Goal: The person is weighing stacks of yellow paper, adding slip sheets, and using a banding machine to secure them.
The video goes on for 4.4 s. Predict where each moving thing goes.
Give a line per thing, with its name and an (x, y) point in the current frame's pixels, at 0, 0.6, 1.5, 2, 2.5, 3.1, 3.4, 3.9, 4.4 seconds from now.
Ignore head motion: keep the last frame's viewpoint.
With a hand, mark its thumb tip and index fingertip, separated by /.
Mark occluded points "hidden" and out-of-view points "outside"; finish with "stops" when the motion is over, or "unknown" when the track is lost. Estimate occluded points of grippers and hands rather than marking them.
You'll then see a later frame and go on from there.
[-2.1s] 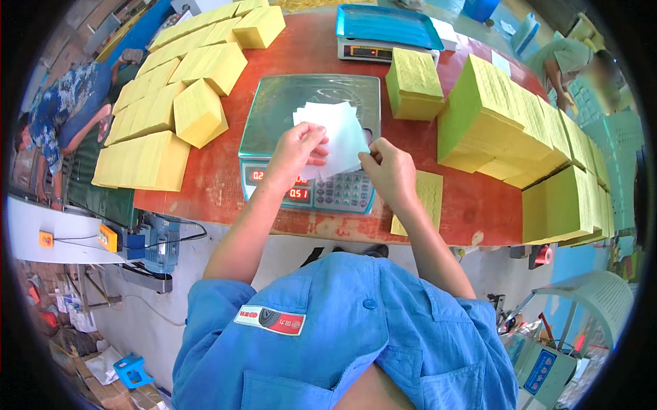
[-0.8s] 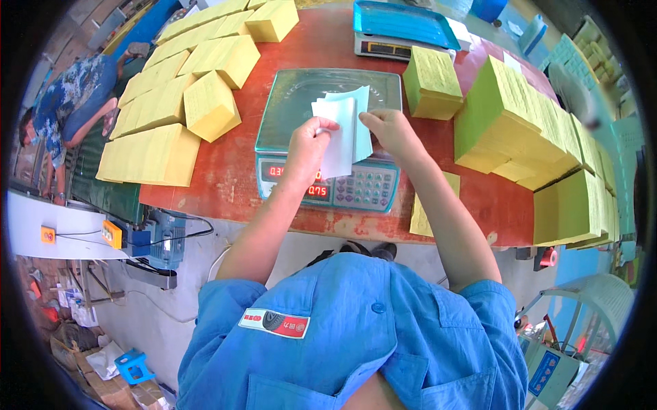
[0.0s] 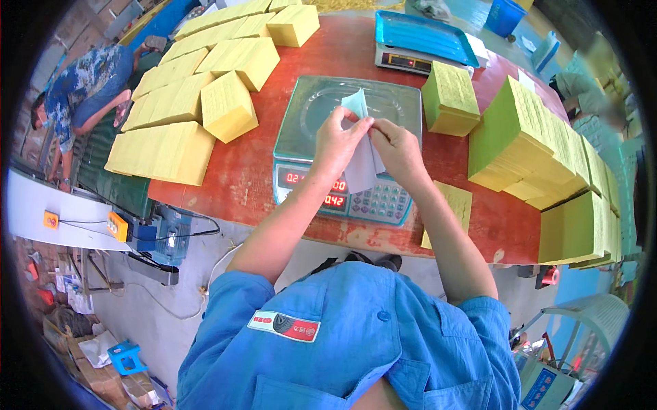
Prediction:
white slip sheet: (358, 164) (356, 165) (343, 166) (308, 156) (448, 237) (541, 245) (589, 224) (585, 214) (587, 218)
white slip sheet: (376, 156) (371, 157) (368, 127) (355, 119) (473, 210) (531, 265) (593, 255) (606, 251) (583, 267)
pile of white slip sheets: (356, 106) (351, 105) (370, 148) stops
left hand: (370, 121)/(358, 122) (359, 115)/(351, 126) (328, 145)/(331, 133) (285, 141)/(283, 119) (451, 211)/(481, 198) (545, 244)/(556, 217) (592, 225)/(601, 203) (589, 194)/(592, 183) (590, 188)/(592, 185)
right hand: (373, 131)/(370, 124) (369, 135)/(366, 127) (375, 145)/(373, 137) (384, 132)/(388, 129) (471, 228)/(468, 217) (533, 280)/(531, 277) (593, 275)/(592, 273) (598, 271)/(598, 270) (578, 284)/(577, 284)

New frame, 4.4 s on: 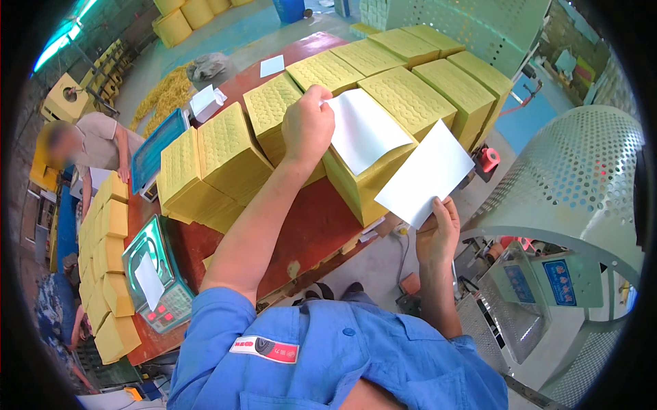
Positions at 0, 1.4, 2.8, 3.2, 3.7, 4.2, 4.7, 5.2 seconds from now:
yellow paper stack: (370, 169) (357, 196) (366, 278) (430, 362) (458, 363) (455, 362) (463, 371) (463, 370)
white slip sheet: (364, 129) (375, 183) (302, 278) hidden hidden hidden hidden hidden
white slip sheet: (425, 175) (412, 227) (434, 296) (456, 393) (479, 387) (473, 383) (491, 386) hidden
left hand: (325, 105)/(327, 98) (377, 171)/(367, 144) (290, 275)/(301, 251) (412, 347)/(424, 332) (444, 352)/(451, 338) (455, 346)/(457, 340) (460, 352)/(463, 341) (459, 351)/(464, 340)
right hand: (438, 200)/(437, 202) (414, 225)/(410, 217) (409, 299)/(403, 288) (444, 395)/(449, 385) (476, 395)/(479, 384) (468, 391)/(471, 385) (484, 396)/(485, 387) (485, 394)/(485, 384)

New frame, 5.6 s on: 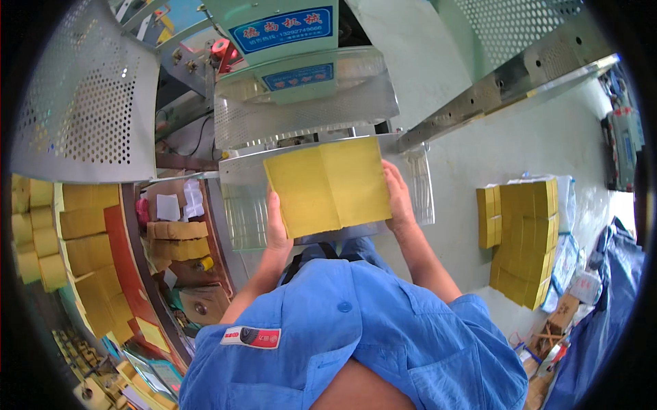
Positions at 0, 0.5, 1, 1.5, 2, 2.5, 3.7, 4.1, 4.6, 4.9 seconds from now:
yellow paper stack: (328, 187) (354, 135) (336, 129) (340, 123) (353, 124) (349, 134) (357, 141) (419, 253) (531, 341) (543, 319)
white slip sheet: hidden hidden hidden hidden hidden (312, 114) hidden hidden hidden (515, 278)
white slip sheet: hidden hidden hidden hidden hidden hidden hidden (414, 212) (479, 294) (497, 319)
left hand: (271, 195)/(285, 180) (283, 149)/(298, 142) (287, 129)/(297, 120) (294, 134)/(296, 120) (299, 128)/(302, 121) (326, 118)/(323, 111) (287, 123)/(301, 125) (304, 185)/(322, 179) (502, 287)/(497, 278) (516, 291)/(512, 277)
right hand: (387, 171)/(376, 162) (393, 127)/(378, 121) (395, 116)/(383, 109) (395, 119)/(380, 110) (396, 114)/(380, 107) (409, 115)/(394, 112) (394, 128)/(380, 129) (412, 217)/(400, 202) (486, 319)/(488, 312) (495, 315)/(496, 311)

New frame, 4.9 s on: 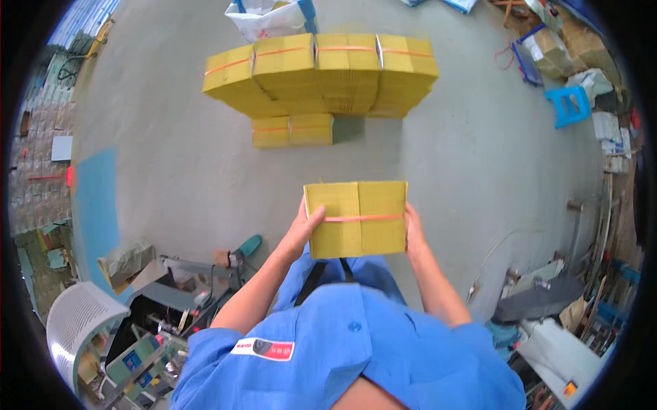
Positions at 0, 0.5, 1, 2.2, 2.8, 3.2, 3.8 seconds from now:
yellow paper stack: (356, 218) (366, 110) (348, 118) (346, 114) (346, 114) hidden hidden
white slip sheet: (305, 197) (339, 132) hidden hidden hidden hidden hidden
left hand: (323, 205)/(315, 186) (348, 133)/(345, 132) (339, 143)/(329, 140) (277, 224)/(278, 226) (316, 311)/(317, 306) (356, 366)/(357, 359) outside
right hand: (393, 203)/(390, 195) (393, 145)/(391, 143) (376, 131)/(375, 132) (359, 167)/(357, 168) (286, 262)/(288, 266) (309, 364)/(315, 362) (284, 408)/(289, 404)

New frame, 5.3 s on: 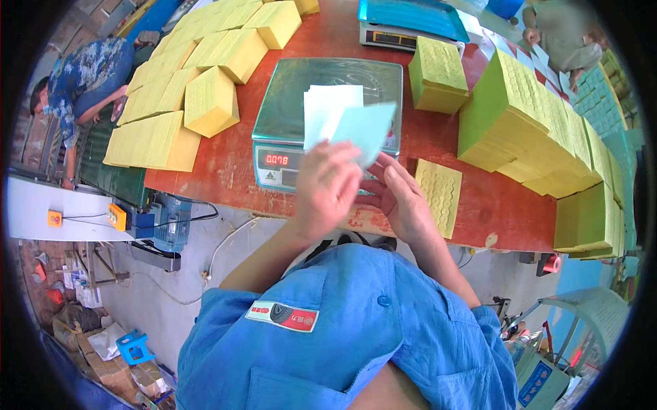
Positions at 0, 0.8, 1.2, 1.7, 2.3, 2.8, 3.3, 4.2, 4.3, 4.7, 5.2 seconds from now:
white slip sheet: (364, 131) (314, 114) (360, 133) (365, 148) (324, 102) (446, 207) (622, 208) (596, 198) (596, 199) (599, 204) (600, 205)
white slip sheet: (331, 111) (331, 111) (331, 111) (372, 80) (423, 63) (500, 258) (554, 280) (550, 277) (550, 278) (551, 279) (559, 284)
left hand: (351, 170)/(352, 162) (285, 105)/(295, 101) (342, 127)/(352, 126) (354, 138)/(355, 142) (299, 106)/(308, 103) (434, 203)/(434, 201) (619, 193)/(623, 183) (596, 182)/(593, 182) (596, 184)/(594, 182) (600, 192)/(596, 188) (601, 198)/(596, 188)
right hand: (389, 167)/(368, 155) (377, 144)/(372, 135) (414, 133)/(417, 125) (397, 113)/(404, 99) (428, 79)/(426, 82) (478, 245)/(487, 239) (522, 266)/(520, 264) (518, 261)/(516, 259) (517, 261)/(515, 259) (518, 262)/(516, 259) (526, 266)/(525, 264)

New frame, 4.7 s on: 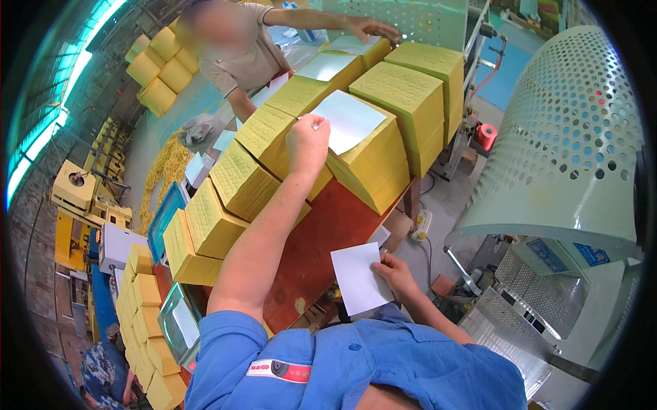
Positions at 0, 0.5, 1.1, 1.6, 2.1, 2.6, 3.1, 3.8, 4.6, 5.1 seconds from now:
yellow paper stack: (370, 159) (370, 159) (370, 153) (354, 210) (342, 222) (397, 309) (484, 352) (483, 355) (490, 361) (500, 359)
white slip sheet: (347, 121) (348, 120) (352, 123) (347, 188) (322, 194) (337, 319) (451, 355) hidden hidden hidden
white slip sheet: (361, 278) (370, 273) (396, 207) (393, 246) (388, 249) (432, 366) (506, 398) (514, 378) hidden hidden
left hand: (323, 123)/(322, 125) (328, 125)/(325, 124) (331, 90)/(319, 78) (342, 175)/(346, 150) (318, 192)/(295, 157) (360, 305)/(374, 273) (472, 349)/(481, 331) (477, 340)/(480, 333) (488, 345)/(488, 344) (491, 344)/(491, 338)
right hand: (372, 266)/(370, 265) (381, 260)/(379, 259) (412, 199)/(409, 188) (409, 246)/(403, 233) (393, 245)/(385, 233) (449, 358)/(449, 340) (518, 392)/(516, 384) (517, 375)/(521, 364) (530, 379)/(527, 368) (538, 376)/(536, 364)

